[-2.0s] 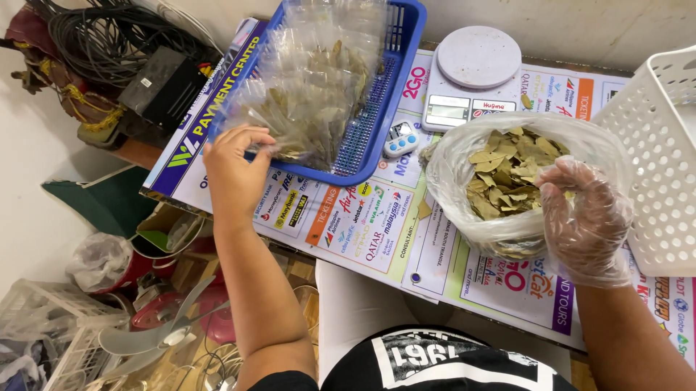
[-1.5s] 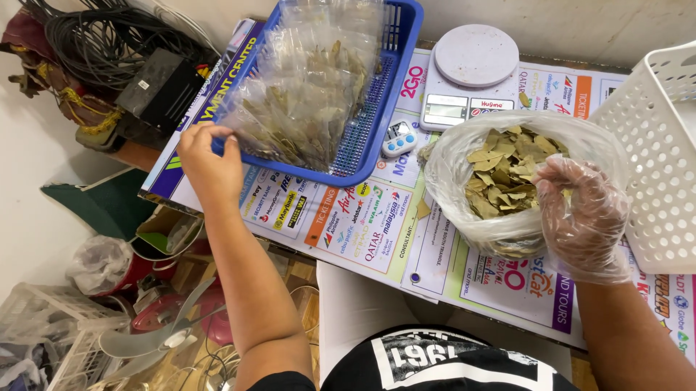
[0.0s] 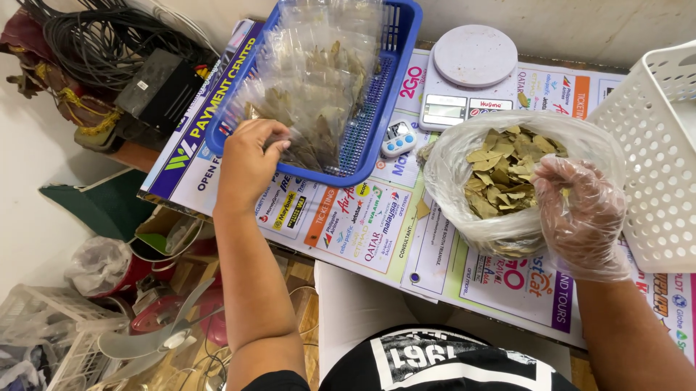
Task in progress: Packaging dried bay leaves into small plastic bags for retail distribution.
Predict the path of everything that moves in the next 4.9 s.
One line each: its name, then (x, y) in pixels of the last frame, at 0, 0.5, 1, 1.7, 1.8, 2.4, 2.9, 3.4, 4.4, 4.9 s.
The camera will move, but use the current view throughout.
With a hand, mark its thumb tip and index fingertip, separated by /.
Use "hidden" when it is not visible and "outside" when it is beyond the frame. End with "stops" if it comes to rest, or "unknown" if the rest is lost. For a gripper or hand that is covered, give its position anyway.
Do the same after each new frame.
large white plastic bag of bay leaves: (513, 179) (513, 179) (513, 179) (513, 179) (513, 179) (518, 184) (547, 149) (538, 203) (515, 217) (527, 216)
left hand: (285, 145)/(287, 135) (242, 149)/(237, 150) (222, 140)/(225, 104) (216, 146)/(221, 100) (208, 140)/(209, 92) (453, 240)/(481, 205) (484, 153)/(515, 137) (471, 235)/(483, 227) (431, 229)/(466, 225) (455, 229)/(464, 183)
right hand: (541, 172)/(548, 163) (539, 172)/(545, 161) (538, 171)/(543, 159) (536, 174)/(541, 160) (537, 173)/(543, 160) (530, 210)/(530, 199) (583, 164)/(580, 157) (585, 260)/(572, 246) (521, 217)/(521, 188) (548, 205)/(566, 184)

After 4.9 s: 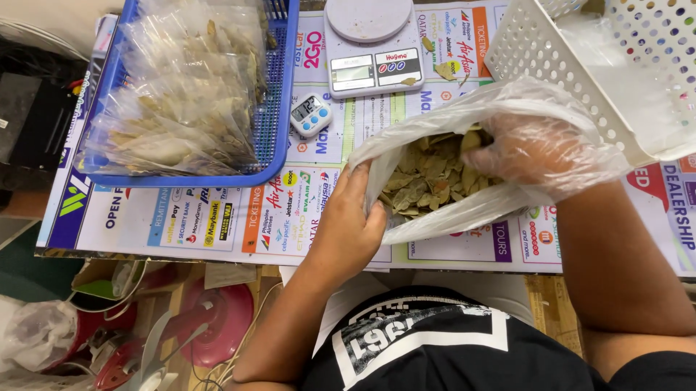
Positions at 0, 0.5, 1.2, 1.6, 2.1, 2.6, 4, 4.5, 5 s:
left hand: (377, 202)/(376, 152) (380, 205)/(373, 151) (376, 204)/(371, 152) (377, 207)/(373, 158) (378, 206)/(373, 158) (378, 204)/(369, 152) (380, 208)/(370, 150) (383, 217)/(372, 155) (377, 217)/(370, 155)
right hand: (465, 151)/(479, 124) (424, 172)/(435, 158) (410, 167)/(421, 159) (420, 171)/(423, 159) (443, 171)/(439, 172) (453, 159)/(435, 155) (455, 152)/(486, 121) (398, 183)/(393, 168) (370, 194)/(361, 172)

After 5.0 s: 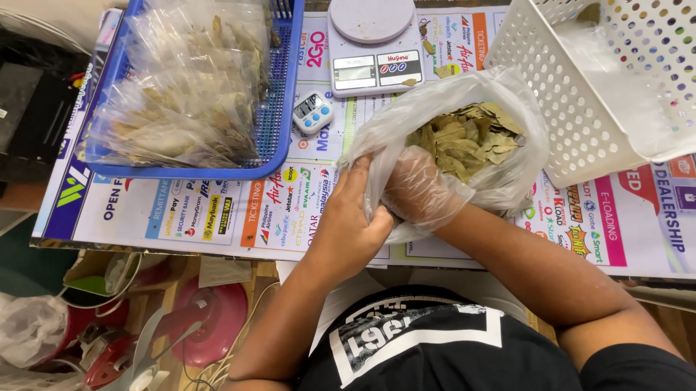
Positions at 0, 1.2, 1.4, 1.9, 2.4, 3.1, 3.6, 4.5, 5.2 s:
large white plastic bag of bay leaves: (451, 152) (452, 168) (458, 178) (461, 166) (452, 164) (451, 163) (447, 161) (440, 159) (427, 179)
left hand: (380, 210)/(374, 150) (386, 208)/(366, 145) (389, 212)/(375, 147) (395, 211)/(378, 148) (387, 217)/(376, 153) (391, 208)/(382, 149) (349, 184)/(361, 153) (336, 177)/(340, 161) (349, 180)/(336, 154)
right hand: (372, 190)/(364, 168) (462, 180)/(447, 170) (480, 222)/(464, 217) (462, 188)/(464, 164) (417, 170)/(422, 167) (481, 78)/(490, 55) (522, 155)/(508, 146) (576, 96)/(548, 65) (475, 206)/(473, 166)

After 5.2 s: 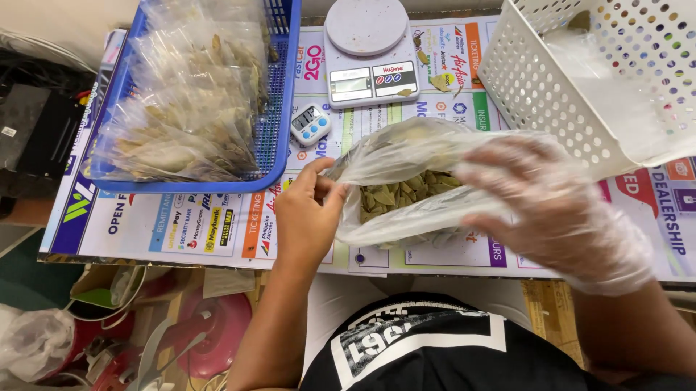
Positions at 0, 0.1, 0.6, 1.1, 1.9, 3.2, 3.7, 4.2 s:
large white plastic bag of bay leaves: (424, 185) (425, 187) (426, 184) (429, 158) (431, 115) (450, 124) (450, 121) (453, 119)
white perforated basket: (598, 76) (598, 76) (598, 76) (598, 76) (598, 76) (598, 76) (626, 75) (624, 87)
small clear plastic bag: hidden hidden hidden hidden hidden (603, 92) (685, 3) outside
left hand: (348, 187)/(334, 162) (343, 181)/(341, 164) (331, 154)/(333, 139) (354, 151)/(353, 141) (363, 167)/(360, 93) (403, 110)/(405, 96) (360, 95)/(370, 91) (361, 91)/(372, 89)
right hand: (471, 210)/(467, 171) (457, 222)/(444, 186) (501, 178)/(517, 175) (489, 190)/(486, 141) (475, 164)/(460, 48) (616, 109)/(605, 96) outside outside

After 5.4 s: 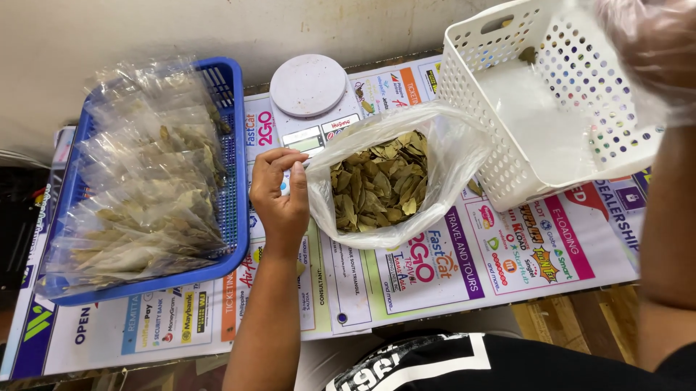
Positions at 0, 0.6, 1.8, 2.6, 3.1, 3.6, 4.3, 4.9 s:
large white plastic bag of bay leaves: (389, 178) (368, 193) stops
small clear plastic bag: (582, 43) (366, 107) (368, 150) (401, 153) (403, 180) (377, 215) (402, 159) (375, 193)
left hand: (297, 163)/(307, 158) (326, 141)/(320, 112) (334, 159)/(327, 159) (386, 161)/(393, 132) (390, 169)/(381, 173) (388, 184)/(382, 184) (409, 182)/(408, 95) (355, 242)/(369, 127)
right hand: (586, 46)/(579, 42) (392, 140)/(399, 139) (398, 132)/(407, 115) (407, 151)/(421, 136) (422, 159)/(426, 151) (424, 240)/(404, 226) (413, 144)/(397, 136) (397, 171)/(391, 157)

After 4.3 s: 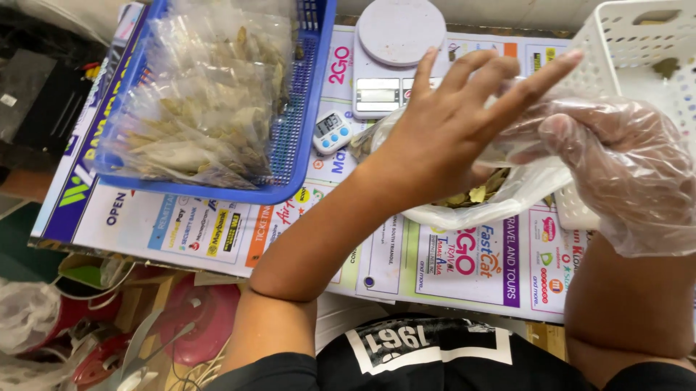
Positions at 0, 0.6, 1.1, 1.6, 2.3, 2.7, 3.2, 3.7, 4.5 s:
small clear plastic bag: (511, 136) (459, 165) (442, 116) (432, 113) (449, 125) (447, 135) (461, 156) (463, 152) (468, 146)
handful of dried bay leaves: hidden hidden (462, 143) (473, 122) (516, 101) (549, 89) (540, 108) (509, 122) (490, 125)
left hand: (493, 166)/(562, 63) (436, 208)/(514, 84) (420, 156)/(451, 55) (390, 156)/(433, 48) (422, 163)/(468, 59) (423, 116)/(428, 104) (442, 137)/(444, 120) (457, 133)/(465, 116) (475, 100)/(475, 111)
right hand: (543, 122)/(518, 109) (481, 150)/(474, 134) (447, 155)/(457, 129) (472, 134)/(470, 109) (527, 104)/(541, 82) (563, 92)/(587, 69) (551, 96)/(582, 88) (514, 120)/(533, 95) (510, 120)/(512, 101)

